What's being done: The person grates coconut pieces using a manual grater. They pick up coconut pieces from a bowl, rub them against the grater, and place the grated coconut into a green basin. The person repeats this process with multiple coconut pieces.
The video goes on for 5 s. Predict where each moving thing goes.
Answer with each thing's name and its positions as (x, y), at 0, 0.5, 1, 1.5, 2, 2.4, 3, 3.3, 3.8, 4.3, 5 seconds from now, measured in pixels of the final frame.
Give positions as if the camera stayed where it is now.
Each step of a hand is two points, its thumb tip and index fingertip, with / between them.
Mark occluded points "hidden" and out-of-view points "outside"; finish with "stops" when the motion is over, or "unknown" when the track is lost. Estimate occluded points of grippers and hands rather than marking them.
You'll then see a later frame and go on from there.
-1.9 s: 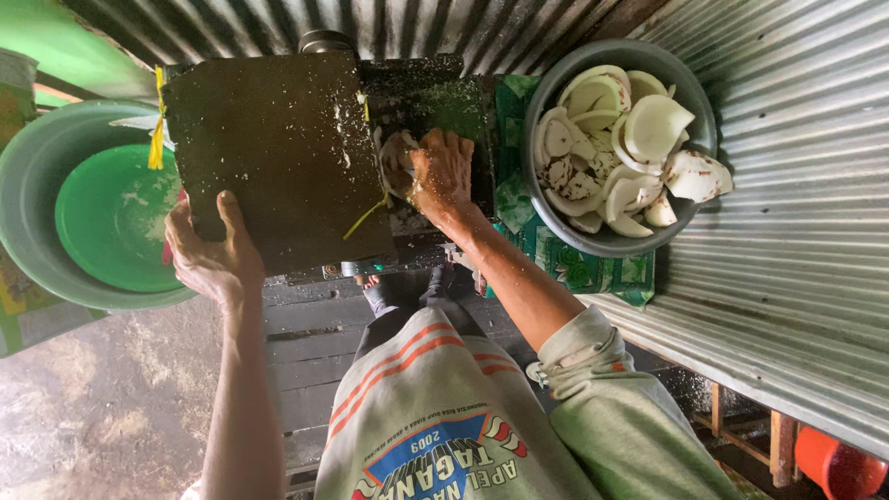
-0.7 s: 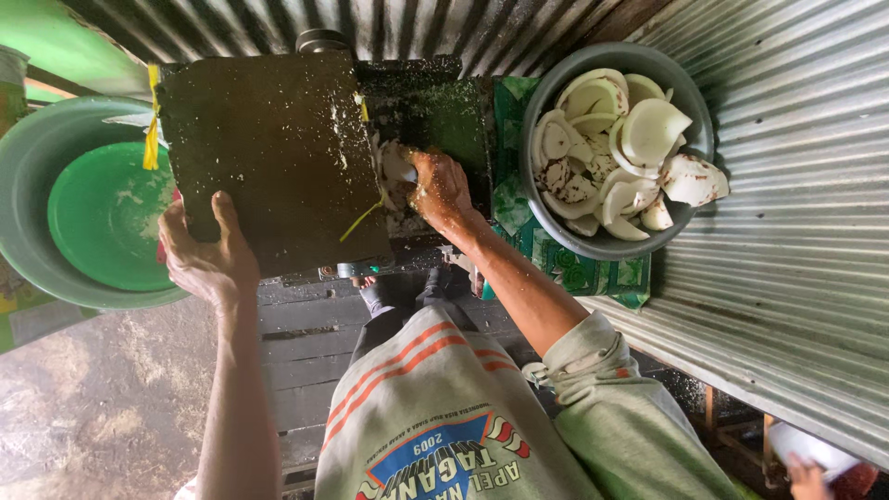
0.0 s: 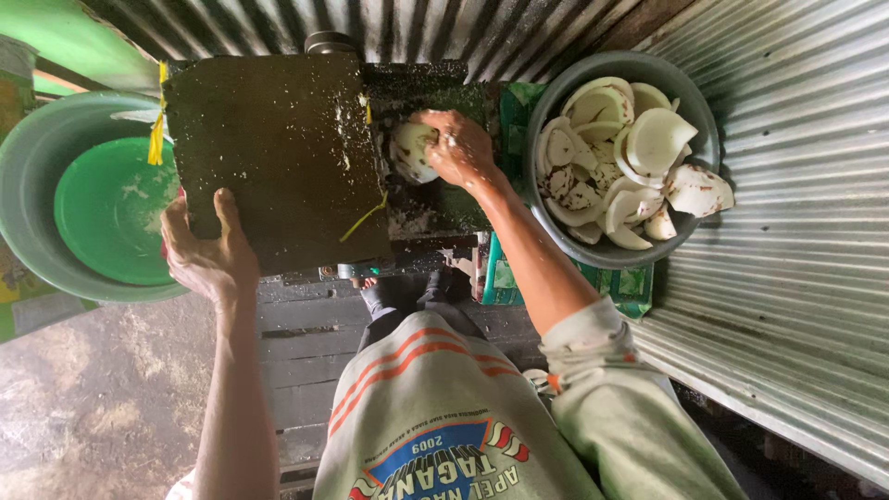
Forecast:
white coconut piece: (413, 150) (394, 147) (392, 143) (399, 158) (392, 160) (394, 159) (391, 156) (389, 162) (389, 161) (388, 163) (400, 157)
right hand: (434, 143)/(429, 117) (412, 142)/(409, 123) (411, 131)/(406, 96) (436, 162)/(419, 139) (427, 164)/(425, 162) (422, 166)/(420, 164) (409, 158)/(397, 143) (401, 167)/(410, 167) (414, 161)/(417, 172) (408, 166)/(406, 165) (426, 160)/(423, 131)

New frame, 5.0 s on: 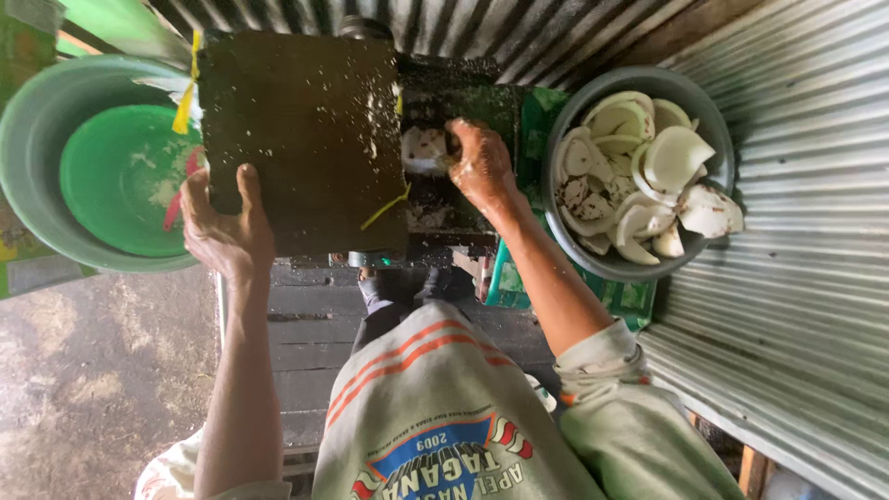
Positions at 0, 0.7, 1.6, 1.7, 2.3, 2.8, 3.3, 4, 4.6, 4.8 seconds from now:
white coconut piece: (424, 150) (415, 151) (413, 153) (408, 155) (408, 156) (405, 155) hidden hidden hidden hidden
small speckled coconut piece: (576, 157) (576, 157) (576, 157) (576, 157) (576, 157) (576, 157) (576, 157) (576, 157) (569, 179) (574, 173)
left hand: (242, 164)/(207, 175) (243, 168)/(206, 176) (239, 168)/(203, 175) (239, 167)/(202, 176) (242, 167)/(204, 177) (239, 167)/(205, 178) (228, 173)/(204, 173) (237, 177)/(215, 185) (221, 171)/(202, 180) (223, 163)/(200, 161)
right hand: (449, 155)/(449, 126) (445, 150)/(438, 146) (442, 137)/(445, 161) (441, 135)/(439, 158) (438, 133)/(418, 156) (432, 133)/(429, 159) (432, 147)/(432, 144) (570, 184)/(574, 163) (585, 182)/(584, 171) (586, 189)/(600, 157)

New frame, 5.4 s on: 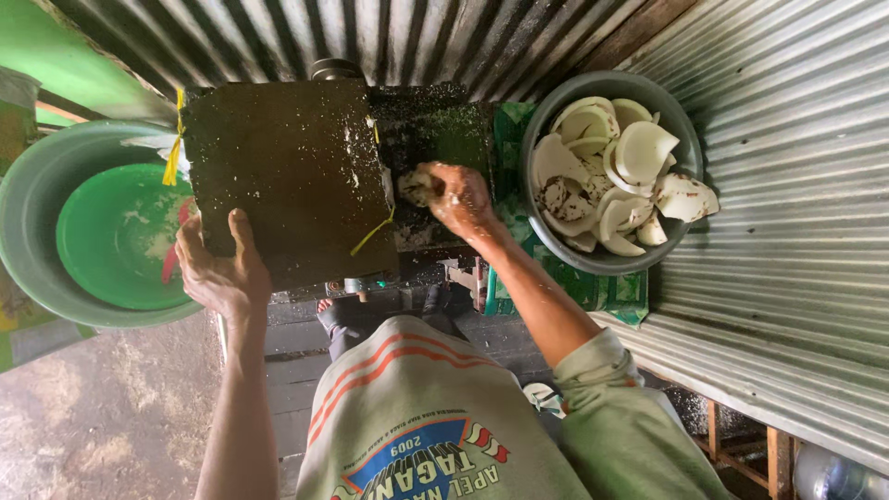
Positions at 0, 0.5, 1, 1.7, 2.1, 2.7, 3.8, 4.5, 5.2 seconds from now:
small speckled coconut piece: (418, 186) (404, 186) (402, 186) (404, 184) (398, 181) (395, 180) (399, 181) hidden hidden
large curved coconut piece: (556, 160) (556, 160) (556, 160) (556, 160) (556, 160) (556, 160) (556, 160) (556, 160) (564, 176)
left hand: (237, 211)/(202, 220) (236, 215)/(208, 221) (240, 215)/(208, 218) (240, 216)/(208, 222) (240, 216)/(209, 226) (239, 216)/(208, 224) (241, 217)/(210, 223) (222, 221)/(198, 232) (254, 199)/(201, 220)
right hand: (432, 183)/(422, 171) (426, 171)/(405, 171) (426, 161)/(432, 192) (432, 164)/(413, 180) (425, 165)/(411, 182) (422, 154)/(430, 178) (417, 157)/(428, 180) (426, 174)/(420, 168) (590, 175)/(590, 160)

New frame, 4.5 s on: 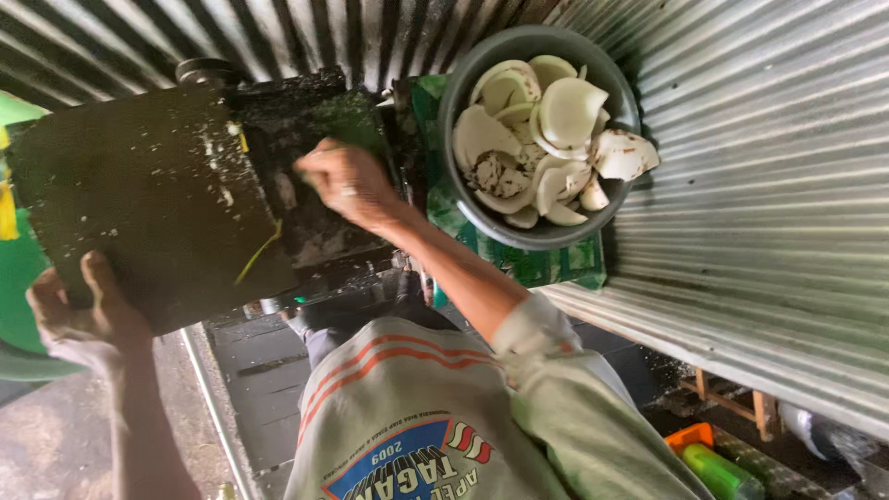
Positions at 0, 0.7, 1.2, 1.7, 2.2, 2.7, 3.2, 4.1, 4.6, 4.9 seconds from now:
large curved coconut piece: (482, 136) (491, 153) (497, 191) (478, 168) (333, 194) (304, 193) (299, 194) (295, 188) (294, 189) (280, 182)
left hand: (94, 264)/(73, 279) (112, 238)/(62, 269) (99, 262)/(70, 273) (91, 263)/(76, 273) (94, 256)/(70, 275) (89, 256)/(61, 272) (92, 253)/(65, 274) (91, 253)/(70, 275) (88, 251)/(61, 270) (89, 250)/(59, 266)
right hand: (323, 177)/(315, 171) (514, 148)/(511, 132) (518, 188)/(515, 172) (507, 191)/(506, 155) (358, 204)/(326, 160) (345, 198)/(314, 181) (345, 203)/(329, 190) (333, 205)/(324, 188) (320, 203)/(310, 180) (308, 186)/(296, 172)

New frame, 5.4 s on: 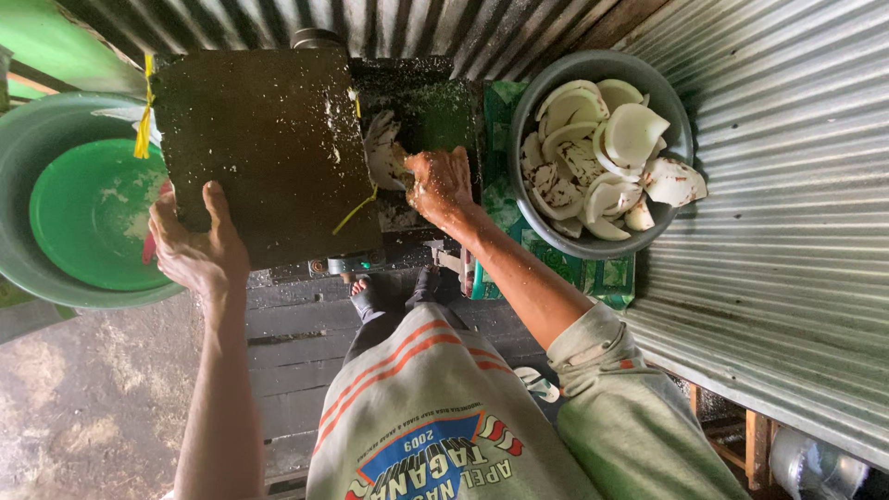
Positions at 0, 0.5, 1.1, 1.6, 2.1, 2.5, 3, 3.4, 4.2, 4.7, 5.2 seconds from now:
large curved coconut piece: (386, 153) (383, 150) (393, 166) (389, 164) (387, 162) (385, 165) (393, 169) (391, 166) (383, 163) (396, 163) (422, 175)
right hand: (419, 188)/(414, 176) (416, 183)/(413, 180) (425, 167)/(413, 162) (420, 152)/(413, 149) (418, 161)/(415, 154) (409, 164)/(398, 132) (429, 167)/(420, 168) (432, 170)/(421, 169) (409, 145)/(415, 153) (429, 161)/(416, 141) (451, 185)/(436, 170)

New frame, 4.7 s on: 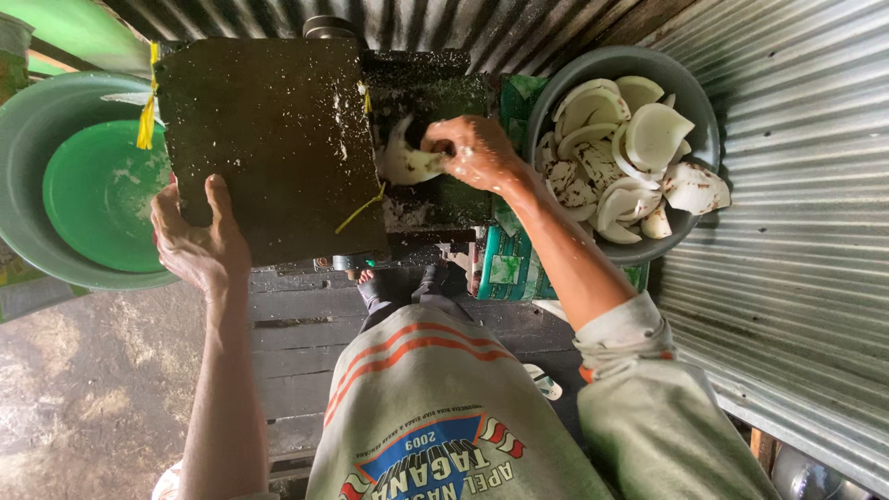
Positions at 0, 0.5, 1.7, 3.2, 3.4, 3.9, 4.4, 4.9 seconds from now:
large curved coconut piece: (406, 157) (431, 171) (391, 135) (395, 124) (390, 124) (395, 142) stops
right hand: (439, 157)/(427, 136) (460, 183)/(446, 167) (418, 152)/(418, 154) (426, 134)/(426, 130) (424, 137)/(428, 138) (428, 154)/(439, 158) (426, 155)/(437, 158) (420, 155)/(418, 141)

